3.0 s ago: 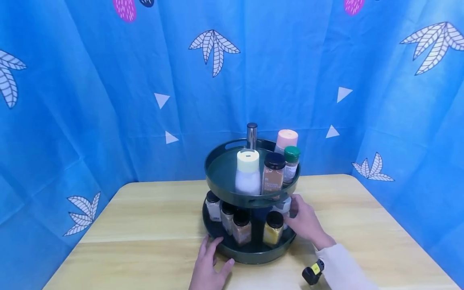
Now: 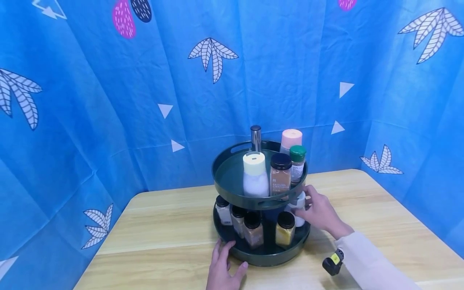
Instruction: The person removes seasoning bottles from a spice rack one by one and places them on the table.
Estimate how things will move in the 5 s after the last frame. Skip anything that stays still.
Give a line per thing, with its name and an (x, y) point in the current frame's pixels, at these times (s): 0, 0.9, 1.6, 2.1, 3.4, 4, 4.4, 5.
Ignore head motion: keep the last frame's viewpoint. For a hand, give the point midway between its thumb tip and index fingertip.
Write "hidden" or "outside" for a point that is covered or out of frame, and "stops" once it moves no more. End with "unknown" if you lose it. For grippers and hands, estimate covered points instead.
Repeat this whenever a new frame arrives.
white shaker with pale blue lid: (298, 209) (299, 206) (301, 203) (304, 201) (312, 197) (316, 197) (319, 197) (324, 198)
right hand: (295, 201) (297, 197) (299, 193) (302, 192) (312, 190) (317, 190) (320, 190) (325, 191)

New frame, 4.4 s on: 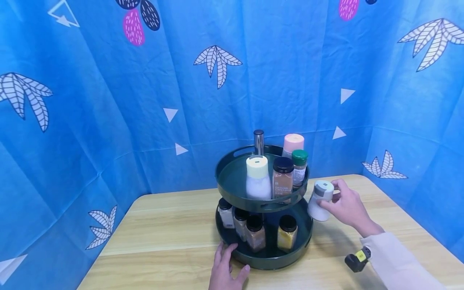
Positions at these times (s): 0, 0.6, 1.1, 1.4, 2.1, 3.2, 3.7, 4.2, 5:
white shaker with pale blue lid: (320, 201) (326, 201) (329, 201) (329, 204) (329, 209) (329, 214) stops
right hand: (322, 194) (327, 194) (329, 195) (331, 197) (331, 203) (330, 209) stops

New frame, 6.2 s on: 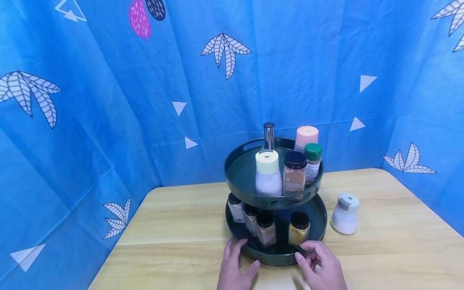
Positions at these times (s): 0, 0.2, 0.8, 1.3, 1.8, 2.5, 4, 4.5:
black-lidded jar of pale gray seasoning: (236, 208) (236, 208) (236, 208) (236, 208) (236, 208) (256, 223) stops
left hand: (252, 251) (252, 250) (251, 249) (238, 239) (233, 224) (244, 216) (250, 223) (249, 222)
right hand: (297, 252) (292, 256) (287, 258) (293, 256) (305, 246) stops

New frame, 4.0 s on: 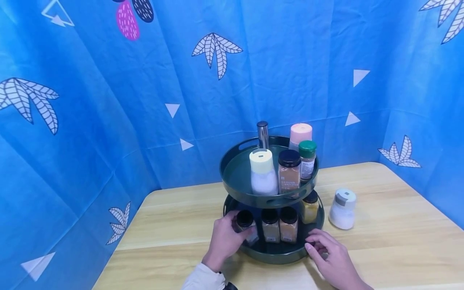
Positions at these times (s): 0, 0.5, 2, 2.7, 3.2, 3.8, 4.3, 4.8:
black-lidded jar of pale gray seasoning: (247, 226) (247, 226) (240, 219) (236, 215) (232, 214) (225, 212) (220, 212) (215, 211)
left hand: (247, 223) (247, 222) (239, 212) (235, 209) (230, 207) (223, 206) (217, 205) (211, 205)

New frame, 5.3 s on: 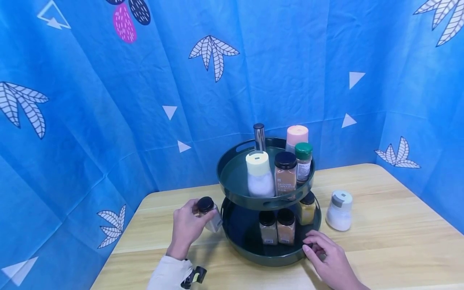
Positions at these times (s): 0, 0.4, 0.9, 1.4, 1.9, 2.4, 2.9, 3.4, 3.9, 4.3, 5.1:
black-lidded jar of pale gray seasoning: (210, 214) (208, 213) (206, 215) (208, 217) (208, 219) (209, 220) (210, 221) stops
left hand: (206, 208) (203, 207) (202, 209) (203, 211) (204, 213) (205, 214) (206, 214) (206, 216) stops

